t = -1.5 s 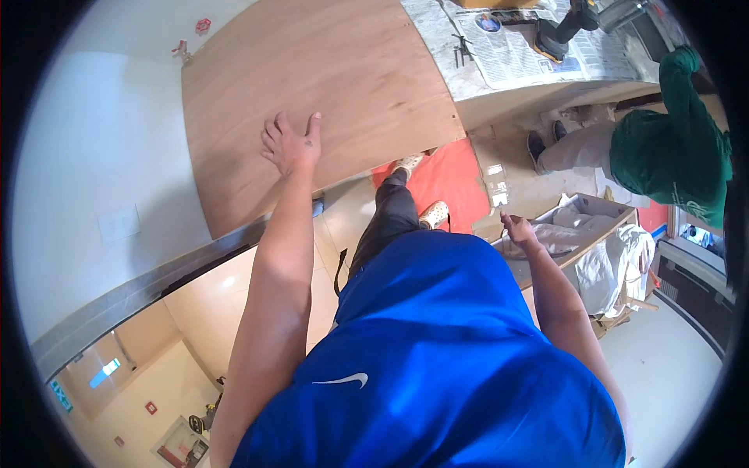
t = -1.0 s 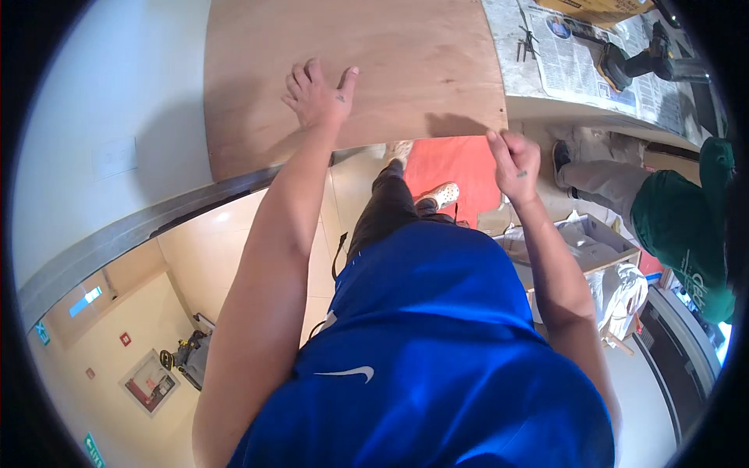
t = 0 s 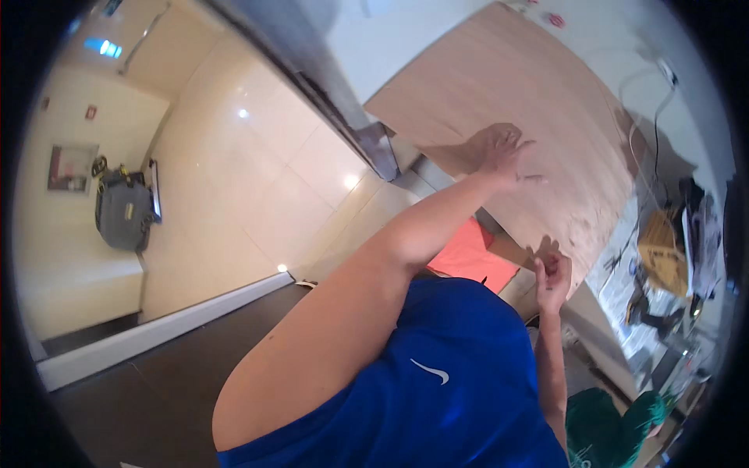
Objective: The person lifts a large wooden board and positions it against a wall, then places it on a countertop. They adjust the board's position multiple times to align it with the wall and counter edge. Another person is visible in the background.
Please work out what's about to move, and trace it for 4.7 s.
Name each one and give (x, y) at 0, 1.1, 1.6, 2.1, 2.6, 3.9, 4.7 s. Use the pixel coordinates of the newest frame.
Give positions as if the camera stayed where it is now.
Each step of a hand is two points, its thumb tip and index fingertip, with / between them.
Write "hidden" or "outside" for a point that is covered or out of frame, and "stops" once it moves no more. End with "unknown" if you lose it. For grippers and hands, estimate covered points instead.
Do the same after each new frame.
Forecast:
large plywood board: (527, 135) (539, 136) (526, 125) (530, 128) (526, 131) (549, 141) (550, 152)
left hand: (539, 176)/(526, 140) (408, 123)/(407, 117) (406, 122)/(400, 115) (391, 118)/(388, 111) (397, 127)/(382, 113) (389, 121)/(379, 124) (386, 267)/(375, 263)
right hand: (540, 259)/(550, 255) (536, 265)/(565, 238) (532, 268)/(558, 238) (544, 263)/(559, 241) (538, 257)/(554, 241) (557, 272)/(574, 267) (617, 201)/(615, 201)

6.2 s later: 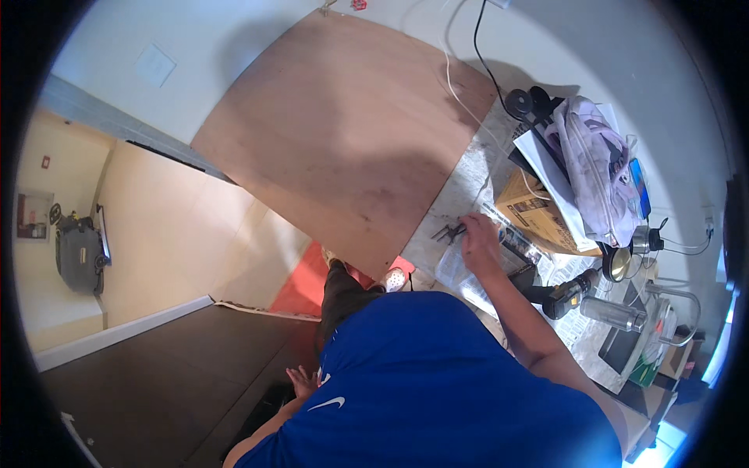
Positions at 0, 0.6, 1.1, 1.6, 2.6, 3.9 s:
dark brown door: (164, 386) (142, 399) (109, 393) (104, 341) (135, 201) (135, 201)
left hand: (314, 381)/(307, 371) (291, 358)/(286, 348) (285, 332)/(285, 313) (267, 272)/(262, 271) (366, 244)/(389, 223) (388, 257)/(409, 239)
right hand: (463, 237)/(462, 223) (443, 239)/(444, 230) (438, 253)/(441, 258) (412, 240)/(424, 258) (357, 264)/(387, 262) (368, 270)/(393, 259)

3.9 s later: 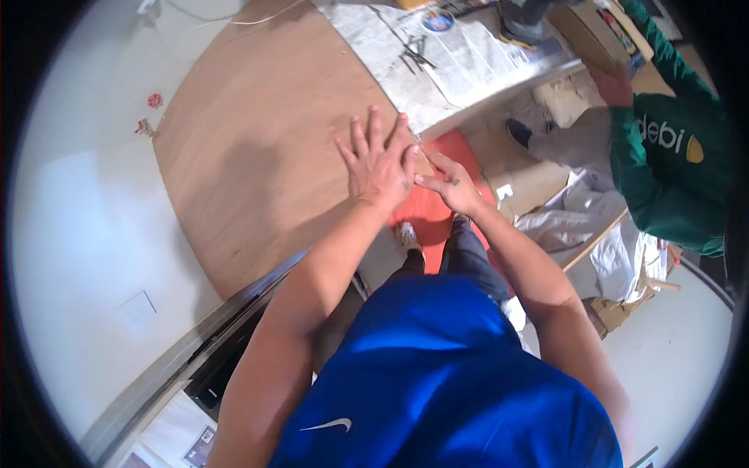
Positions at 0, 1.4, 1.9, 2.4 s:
large plywood board: (269, 140) (249, 136) (244, 139) (253, 159)
left hand: (413, 150)/(402, 117) (422, 156)/(408, 121) (441, 169)/(414, 125) (445, 179)/(420, 126)
right hand: (417, 179)/(423, 146) (284, 32)/(306, 36) (293, 37)/(306, 38) (291, 36)/(304, 36)

